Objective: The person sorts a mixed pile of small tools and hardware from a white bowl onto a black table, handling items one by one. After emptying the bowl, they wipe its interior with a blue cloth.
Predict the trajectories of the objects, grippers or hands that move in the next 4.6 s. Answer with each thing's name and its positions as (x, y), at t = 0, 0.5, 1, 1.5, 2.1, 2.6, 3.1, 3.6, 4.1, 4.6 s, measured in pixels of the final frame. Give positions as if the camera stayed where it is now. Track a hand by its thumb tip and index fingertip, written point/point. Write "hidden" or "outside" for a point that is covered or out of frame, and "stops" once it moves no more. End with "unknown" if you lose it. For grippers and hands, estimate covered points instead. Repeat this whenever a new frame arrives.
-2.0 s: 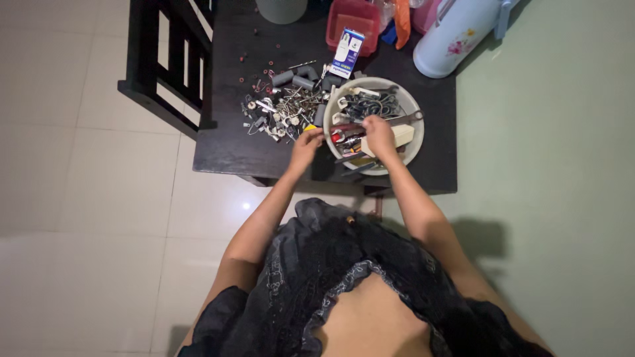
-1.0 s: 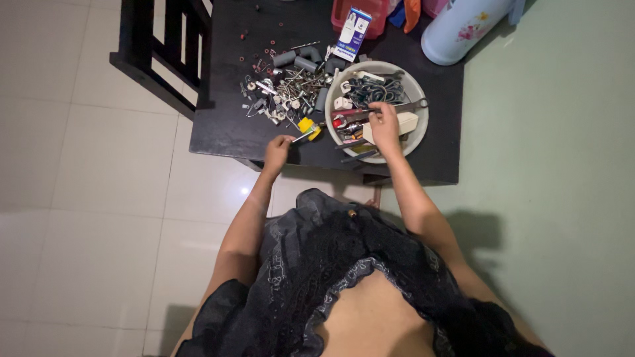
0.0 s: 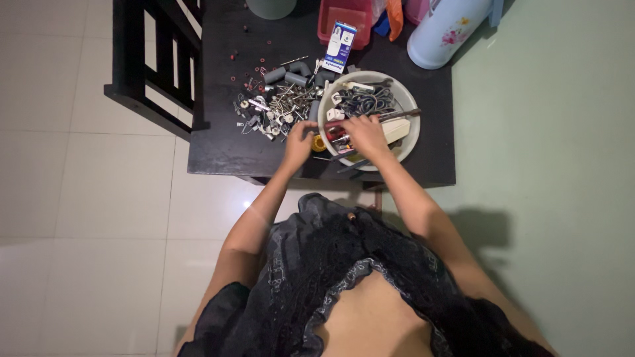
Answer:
long dark metal wrench: (387, 117) (367, 93) (260, 128) (260, 125) (259, 130) (259, 136) stops
screwdriver with dark red handle: (339, 125) (339, 125) (339, 125) (339, 125) (349, 123) (340, 129) (311, 125) (246, 135) (241, 132) (250, 139)
left hand: (311, 133)/(314, 125) (347, 121)/(344, 108) (268, 141)/(265, 141) (269, 134)/(263, 131) (295, 137)/(272, 125) (290, 137)/(287, 128) (315, 122)/(321, 115) (262, 142)/(256, 134) (269, 133)/(247, 127) (286, 134)/(264, 125)
right hand: (353, 132)/(345, 126) (376, 79)/(377, 71) (340, 119)/(337, 113) (362, 129)/(359, 124) (352, 135)/(347, 124) (351, 133)/(343, 122) (346, 131)/(338, 118) (332, 136)/(325, 126) (369, 125)/(376, 110) (357, 122)/(363, 88)

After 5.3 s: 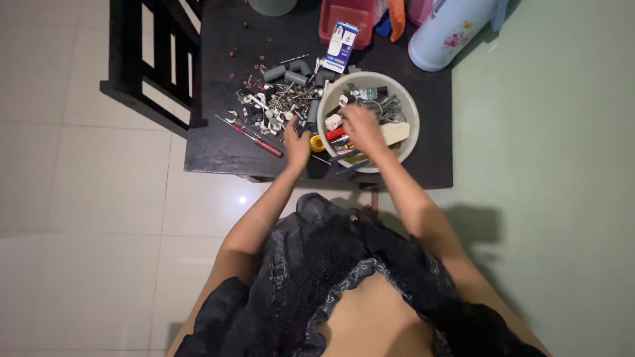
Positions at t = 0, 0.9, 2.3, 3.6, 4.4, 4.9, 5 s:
screwdriver with bright red handle: (336, 133) (336, 133) (328, 134) (248, 135) (258, 153) stops
white square plug adapter: (333, 122) (314, 120) (301, 132) stops
small shiny metal fitting: hidden hidden hidden hidden hidden (340, 128) (351, 118)
left hand: (307, 133)/(294, 118) (295, 129)/(308, 126) (298, 141)/(298, 133) (263, 147)/(252, 130) (284, 141)/(271, 123) (297, 139)/(294, 126) (300, 136)/(300, 125)
right hand: (346, 123)/(342, 112) (329, 117)/(335, 101) (333, 138)/(326, 127) (319, 158)/(311, 150) (344, 146)/(341, 138) (344, 132)/(347, 127) (347, 117)/(346, 116)

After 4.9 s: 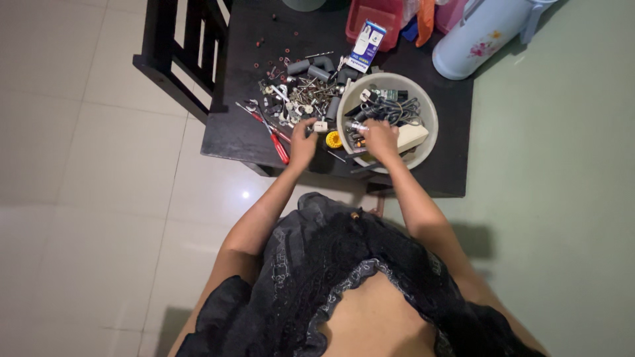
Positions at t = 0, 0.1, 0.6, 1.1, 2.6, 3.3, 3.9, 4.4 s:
white plastic bowl: (387, 122) (387, 122) (387, 122) (387, 122) (433, 113) (438, 117) (443, 115) (443, 115)
small shiny metal fitting: (358, 127) (371, 117) (376, 109) (303, 131) (332, 132) stops
small bottle with green and white label: (391, 95) (391, 95) (391, 95) (391, 95) (391, 95) (410, 92) (431, 88) (388, 113)
left hand: (314, 134)/(313, 120) (318, 131)/(319, 120) (345, 118)/(359, 124) (312, 136)/(311, 130) (394, 146)/(389, 130) (388, 145)/(390, 135) (384, 120)/(387, 112) (378, 125)/(379, 122)
right hand: (361, 131)/(365, 126) (368, 116)/(366, 115) (377, 114)/(380, 103) (358, 127)/(357, 115) (424, 135)/(422, 128) (412, 97)/(409, 87) (445, 83)/(438, 79) (422, 122)/(424, 116)

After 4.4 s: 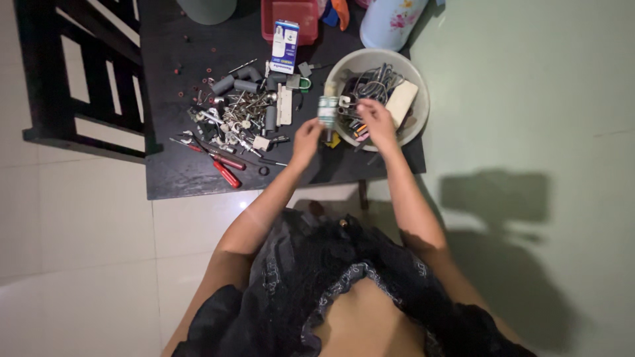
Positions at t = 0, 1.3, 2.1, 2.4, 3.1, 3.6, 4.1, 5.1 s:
small bottle with green and white label: (327, 107) (315, 111) stops
silver adjustable wrench: hidden hidden (398, 107) (392, 97) (303, 106) (310, 108) stops
left hand: (321, 123)/(322, 118) (314, 123)/(313, 111) (333, 126)/(335, 118) (348, 119)/(351, 108) (304, 123)/(303, 127) (300, 124)/(299, 116) (314, 134)/(311, 121) (330, 124)/(333, 118)
right hand: (361, 109)/(362, 102) (350, 109)/(347, 100) (414, 74)/(410, 70) (416, 64)/(407, 62) (371, 89)/(367, 80) (388, 119)/(405, 103) (379, 116)/(383, 82) (391, 98)/(407, 74)

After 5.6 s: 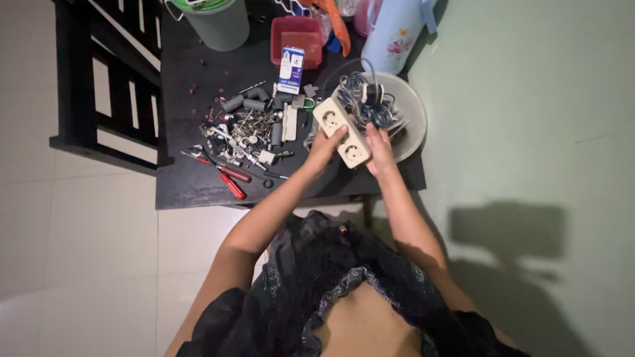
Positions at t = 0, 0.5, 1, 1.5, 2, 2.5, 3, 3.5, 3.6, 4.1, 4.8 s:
cream power strip with bundled gray cord: (342, 133) (289, 145) (286, 146) (284, 143) (283, 144) stops
orange and black utility knife: (367, 143) (367, 143) (367, 143) (367, 143) (367, 142) (356, 140) (328, 129) (293, 122) (292, 122) stops
paintbrush with pink handle: hidden hidden hidden (356, 144) (356, 144) (356, 144) (356, 144) (356, 144) (356, 144) (352, 145) (336, 141)
left hand: (344, 128)/(346, 118) (296, 139)/(289, 130) (291, 141)/(272, 128) (315, 139)/(305, 118) (319, 140)/(319, 127) (339, 140)/(345, 136) (326, 136)/(330, 134) (309, 131)/(294, 112) (311, 138)/(301, 120) (315, 149)/(318, 139) (338, 115)/(347, 107)
right hand: (370, 126)/(368, 114) (349, 133)/(354, 119) (323, 144)/(320, 130) (373, 144)/(362, 139) (379, 146)/(376, 140) (371, 134)/(365, 128) (358, 137)/(355, 121) (353, 162)/(349, 148) (353, 162)/(350, 150) (366, 134)/(367, 132) (324, 166)/(324, 160)

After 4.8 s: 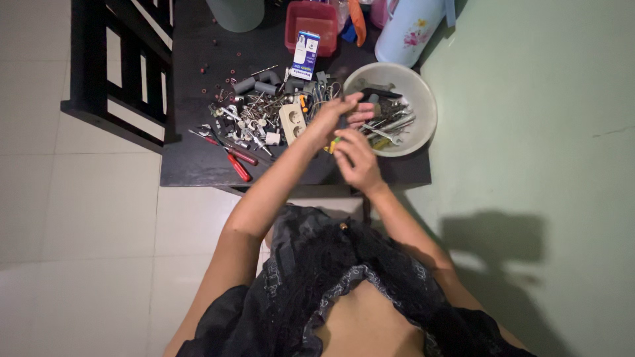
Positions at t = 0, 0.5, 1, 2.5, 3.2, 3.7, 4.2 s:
long dark flat metal blade: hidden (338, 72) (326, 57) (290, 85) hidden hidden hidden
paintbrush with pink handle: (352, 121) (341, 116) (331, 125) (340, 123) (311, 102) (285, 90) (297, 88)
thin light gray rod: hidden hidden hidden (330, 131) (334, 160) (355, 122) (342, 130)
blue and white light bulb box: (305, 56) (305, 56) (305, 56) (302, 50) (271, 51) stops
left hand: (351, 101)/(361, 94) (337, 91)/(345, 94) (318, 85)/(321, 78) (309, 103)/(293, 84) (317, 116)/(323, 114) (304, 109)/(301, 107) (299, 114)/(292, 103)
right hand: (336, 149)/(337, 143) (344, 120)/(357, 100) (339, 115)/(332, 116) (343, 129)/(339, 117) (328, 140)/(323, 122) (346, 130)/(348, 117) (337, 126)/(342, 110)

